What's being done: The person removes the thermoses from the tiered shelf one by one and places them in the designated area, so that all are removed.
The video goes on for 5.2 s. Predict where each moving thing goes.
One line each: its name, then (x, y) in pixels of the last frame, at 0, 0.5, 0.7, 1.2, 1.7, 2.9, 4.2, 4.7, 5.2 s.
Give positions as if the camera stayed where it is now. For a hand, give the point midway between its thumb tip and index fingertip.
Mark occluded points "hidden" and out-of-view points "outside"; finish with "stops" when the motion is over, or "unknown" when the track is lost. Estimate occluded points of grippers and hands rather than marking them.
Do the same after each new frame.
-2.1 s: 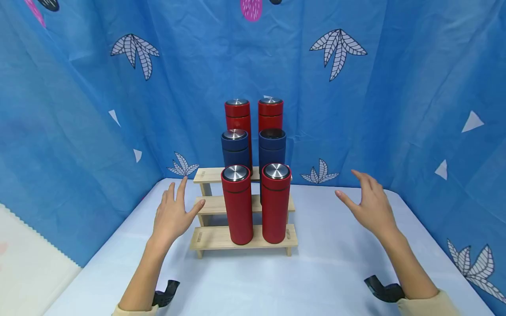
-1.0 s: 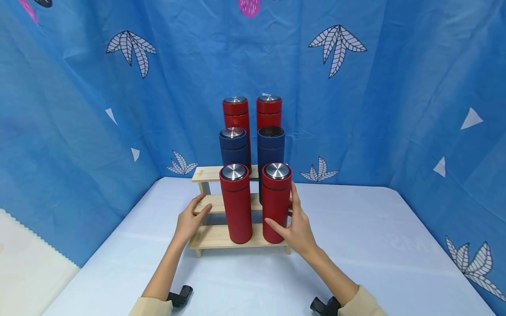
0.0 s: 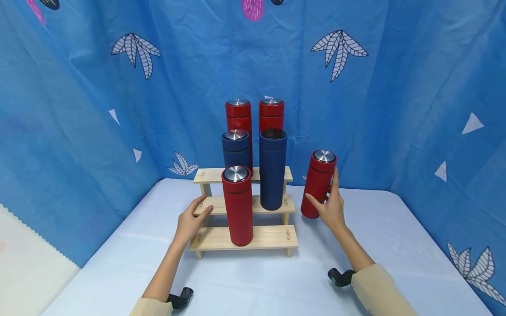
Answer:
matte red thermos: (239, 206) (239, 206) (239, 206) (239, 206) (239, 206) (256, 210) (348, 186) (343, 191) (343, 190)
right hand: (322, 184) (316, 184) (316, 184) (321, 187) (291, 189) (259, 211) (353, 186) (348, 192) (348, 190)

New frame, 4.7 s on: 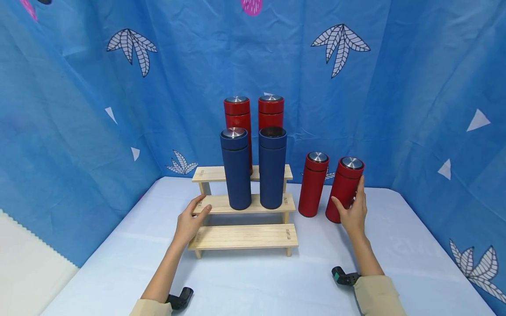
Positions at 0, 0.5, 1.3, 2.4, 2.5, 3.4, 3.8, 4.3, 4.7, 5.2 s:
blue thermos with black top: (272, 169) (272, 169) (272, 169) (272, 169) (273, 169) (328, 169) (378, 161) (392, 179) (379, 192) (377, 193)
right hand: (349, 190) (349, 188) (347, 187) (274, 170) (276, 170) (332, 173) (382, 166) (397, 180) (385, 192) (383, 194)

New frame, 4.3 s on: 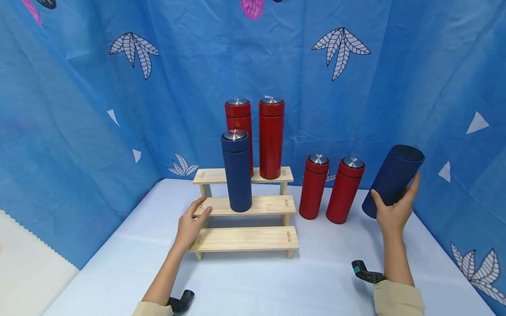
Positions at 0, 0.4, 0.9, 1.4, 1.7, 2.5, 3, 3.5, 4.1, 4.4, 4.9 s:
blue thermos with black top: (392, 182) (379, 194) (378, 195) (378, 195) stops
blue thermos with silver top: (237, 171) (237, 171) (237, 171) (237, 171) (237, 171) (237, 171) (237, 171) (238, 171) (245, 178) (261, 183) (322, 185)
right hand: (397, 182) (386, 194) (384, 196) (384, 197) (386, 193) (327, 176) (252, 177) (238, 175) (247, 183) (263, 189) (326, 194)

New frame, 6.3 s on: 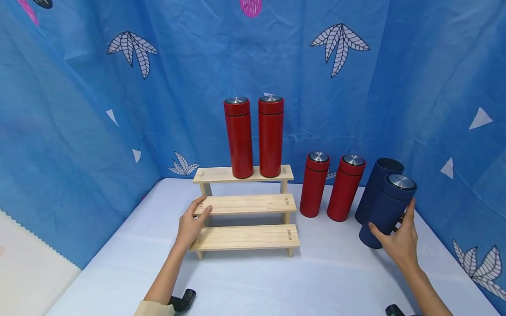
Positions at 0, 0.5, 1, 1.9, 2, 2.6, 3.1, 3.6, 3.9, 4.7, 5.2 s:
glossy red thermos: (270, 137) (270, 137) (270, 137) (270, 137) (270, 137) (270, 137) (270, 138) (292, 152) (319, 169) (349, 208) (348, 210)
right hand: (394, 215) (395, 215) (397, 207) (310, 180) (303, 176) (277, 144) (275, 142) (298, 159) (324, 176) (355, 214) (354, 215)

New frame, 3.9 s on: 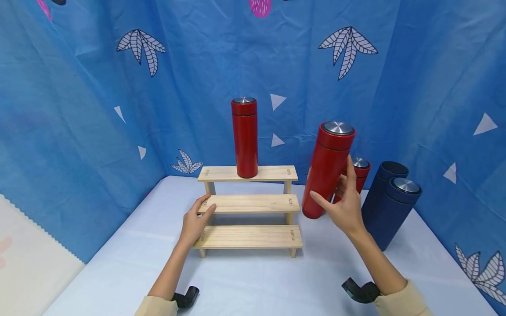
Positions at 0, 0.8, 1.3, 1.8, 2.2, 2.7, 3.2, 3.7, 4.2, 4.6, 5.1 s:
glossy red thermos: (327, 170) (354, 211) stops
glossy red thermos: (245, 138) (245, 138) (245, 138) (245, 138) (245, 138) (245, 138) (245, 138) (245, 137) (248, 139) (257, 148) (284, 164)
right hand: (331, 177) (359, 217) (358, 218) (358, 217) (360, 210) (311, 195) (265, 152) (249, 140) (250, 143) (260, 155) (289, 173)

